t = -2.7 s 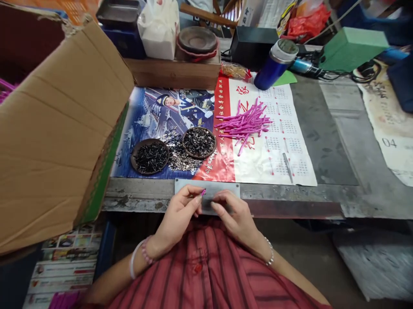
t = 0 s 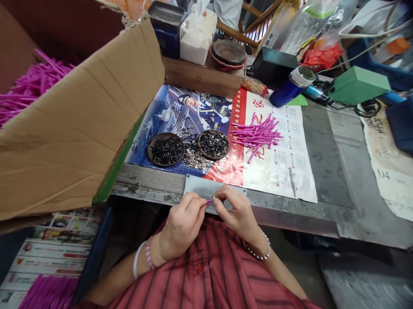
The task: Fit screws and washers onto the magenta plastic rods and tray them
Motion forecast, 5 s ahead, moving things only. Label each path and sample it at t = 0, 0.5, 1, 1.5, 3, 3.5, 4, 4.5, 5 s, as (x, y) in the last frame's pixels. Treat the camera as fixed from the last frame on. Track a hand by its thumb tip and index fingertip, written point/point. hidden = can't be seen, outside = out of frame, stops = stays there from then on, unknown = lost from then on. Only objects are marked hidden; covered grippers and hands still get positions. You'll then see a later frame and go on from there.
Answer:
magenta plastic rod: (209, 203) (196, 201) (136, 233) hidden hidden hidden hidden hidden hidden
left hand: (203, 205)/(208, 204) (195, 203)/(192, 200) (124, 232)/(131, 225) (25, 289)/(19, 286) unknown
right hand: (214, 197)/(217, 206) (205, 191)/(199, 195) (152, 232)/(158, 224) (141, 250)/(147, 249) (155, 241)/(156, 245) (160, 237)/(163, 242) (149, 253)/(153, 257) (156, 251)/(158, 255) (213, 195)/(211, 201)

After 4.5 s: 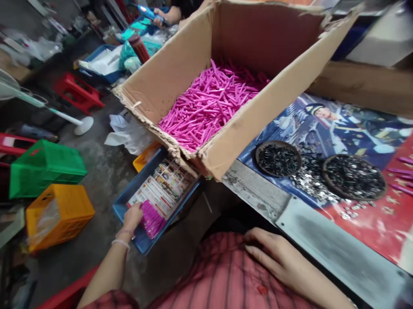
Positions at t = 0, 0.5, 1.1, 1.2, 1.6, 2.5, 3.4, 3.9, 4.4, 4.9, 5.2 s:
magenta plastic rod: hidden hidden hidden hidden outside (383, 235) (311, 214) (320, 212) (332, 210) (347, 208) (342, 216)
small dark screw: hidden hidden hidden hidden hidden hidden hidden hidden hidden (406, 233) (406, 242)
right hand: (247, 244)/(244, 248) (351, 237)/(339, 241) (412, 280)/outside (410, 278)/outside outside (398, 238)/(378, 234) (351, 141)/(337, 143) (347, 141)/(344, 143) (383, 168)/(388, 168) outside/(398, 219) outside/(405, 227)

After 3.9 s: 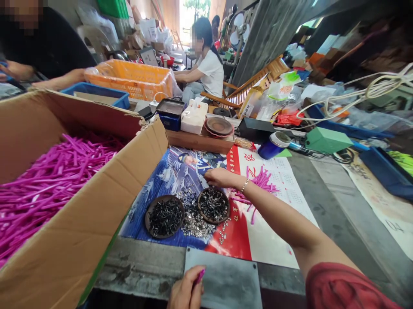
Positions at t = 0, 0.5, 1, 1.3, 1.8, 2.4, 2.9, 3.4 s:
magenta plastic rod: (204, 273) (206, 271) (207, 269) (206, 282) (206, 298) (204, 278) (220, 292) (228, 301)
small dark screw: hidden hidden (228, 283) (228, 296) (229, 304) (224, 294) hidden hidden
right hand: (210, 182)/(209, 185) (215, 215)/(216, 215) (228, 297)/(227, 264) outside/(230, 271) outside/(229, 279) outside/(222, 290) (239, 291)/(235, 294) (238, 295)/(237, 303)

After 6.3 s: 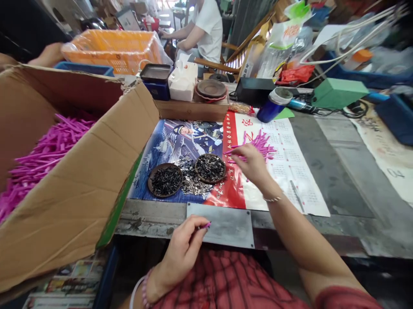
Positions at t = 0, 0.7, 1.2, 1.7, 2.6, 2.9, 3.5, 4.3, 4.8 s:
magenta plastic rod: (207, 225) (203, 214) (208, 212) (207, 212) (213, 213) (215, 214) (208, 210) hidden hidden
left hand: (203, 229)/(211, 228) (201, 218)/(206, 215) (207, 214)/(211, 211) (209, 215)/(211, 214) (213, 221)/(214, 218) (215, 223)/(218, 219) (207, 219)/(211, 217) (214, 226)/(219, 223) (213, 230)/(219, 230)
right hand: (227, 156)/(226, 156) (229, 167)/(227, 170) (220, 209)/(215, 209) (221, 213)/(215, 213) (217, 217)/(215, 218) (220, 219)/(218, 215) (210, 212)/(209, 213) (219, 216)/(220, 231) (222, 207)/(231, 198)

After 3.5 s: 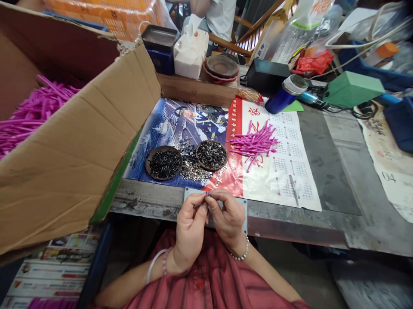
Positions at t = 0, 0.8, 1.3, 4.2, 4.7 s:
magenta plastic rod: (206, 195) hidden hidden hidden (192, 214)
left hand: (205, 203)/(209, 202) (212, 210)/(217, 208) (210, 215)/(216, 215) (177, 217)/(180, 213) (191, 220)/(189, 216)
right hand: (209, 197)/(207, 198) (219, 201)/(217, 216) (221, 193)/(231, 185) (165, 254)/(167, 257) (193, 203)/(195, 228)

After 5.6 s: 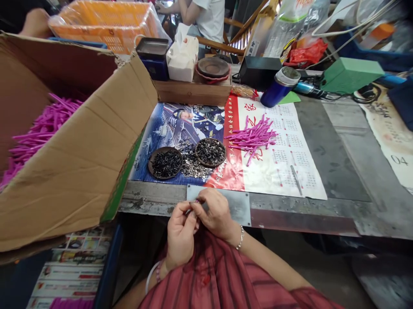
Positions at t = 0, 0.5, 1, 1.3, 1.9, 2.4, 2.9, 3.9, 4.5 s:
magenta plastic rod: hidden hidden hidden hidden hidden (202, 207) (200, 212) (183, 225) (167, 245)
left hand: (195, 210)/(194, 209) (196, 210)/(196, 209) (197, 211)/(195, 210) (196, 211)/(195, 209) (195, 210)/(193, 208) (198, 211)/(205, 207) (196, 214)/(201, 215) (182, 228)/(184, 223) (168, 243)/(169, 231)
right hand: (194, 202)/(196, 205) (194, 198)/(201, 212) (194, 199)/(200, 213) (196, 201)/(198, 211) (196, 201)/(195, 209) (214, 194)/(209, 207) (204, 205)/(207, 214) (191, 211)/(196, 216) (172, 221)/(172, 223)

